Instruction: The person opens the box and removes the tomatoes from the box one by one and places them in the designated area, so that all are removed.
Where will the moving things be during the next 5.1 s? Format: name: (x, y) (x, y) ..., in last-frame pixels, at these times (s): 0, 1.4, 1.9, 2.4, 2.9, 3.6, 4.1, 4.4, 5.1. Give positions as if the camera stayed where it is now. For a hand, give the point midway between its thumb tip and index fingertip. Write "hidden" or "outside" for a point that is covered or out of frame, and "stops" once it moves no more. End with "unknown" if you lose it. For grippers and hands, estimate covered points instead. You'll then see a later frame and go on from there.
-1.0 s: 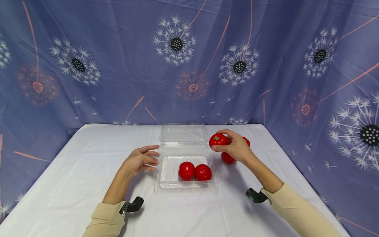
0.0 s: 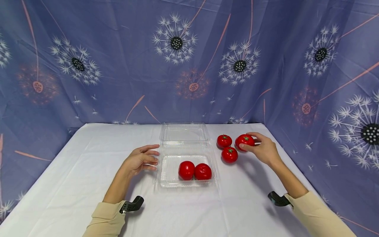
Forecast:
red tomato: (245, 143) (247, 156) stops
right hand: (245, 140) (249, 154) (249, 154) (249, 153) (250, 154) (242, 140) (215, 144) (200, 152) (185, 163)

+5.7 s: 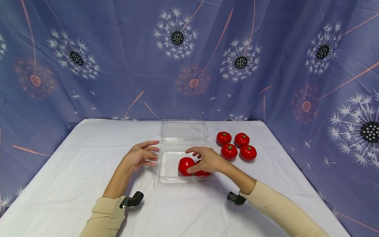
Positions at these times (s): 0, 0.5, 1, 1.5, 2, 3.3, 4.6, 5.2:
red tomato: (186, 167) (186, 167) (185, 166) (181, 165) (178, 164) (174, 163) (193, 147) (211, 147)
right hand: (186, 163) (187, 167) (185, 167) (180, 164) (176, 166) (170, 164) (190, 147) (208, 146)

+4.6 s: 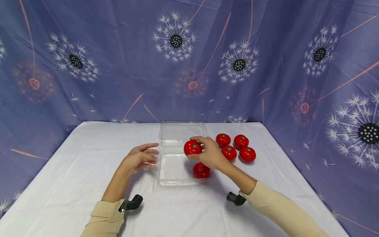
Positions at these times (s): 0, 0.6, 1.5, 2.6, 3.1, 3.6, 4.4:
red tomato: (192, 149) (210, 149) (229, 165) (234, 169) stops
right hand: (189, 149) (207, 148) (227, 168) (233, 172) (233, 173) (233, 172) (223, 155)

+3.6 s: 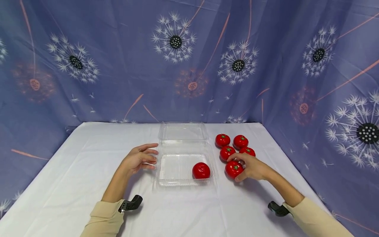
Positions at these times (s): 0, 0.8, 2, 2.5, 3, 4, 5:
right hand: (232, 172) (223, 156) (199, 168) (199, 169) (197, 170) (197, 172) (191, 168)

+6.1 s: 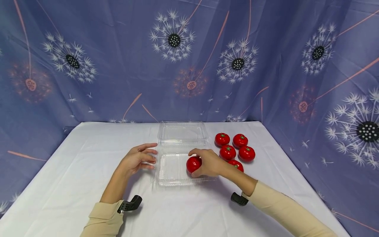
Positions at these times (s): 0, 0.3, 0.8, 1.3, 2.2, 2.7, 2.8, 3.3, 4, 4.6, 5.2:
red tomato: (194, 165) (194, 161) (194, 157) (198, 154) (202, 154) (205, 153) (206, 152) (212, 150) (230, 149) (246, 153) (253, 162)
right hand: (190, 167) (190, 164) (189, 159) (195, 156) (199, 156) (203, 154) (203, 153) (210, 151) (228, 149) (244, 153) (251, 162)

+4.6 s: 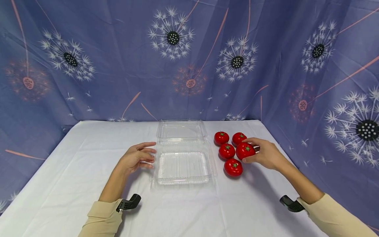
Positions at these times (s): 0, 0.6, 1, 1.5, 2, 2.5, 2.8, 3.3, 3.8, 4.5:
red tomato: (245, 151) (252, 160) (253, 164) stops
right hand: (243, 152) (250, 161) (251, 167) (252, 169) (252, 170) (253, 169) (252, 169) (252, 169) (252, 167) (237, 142)

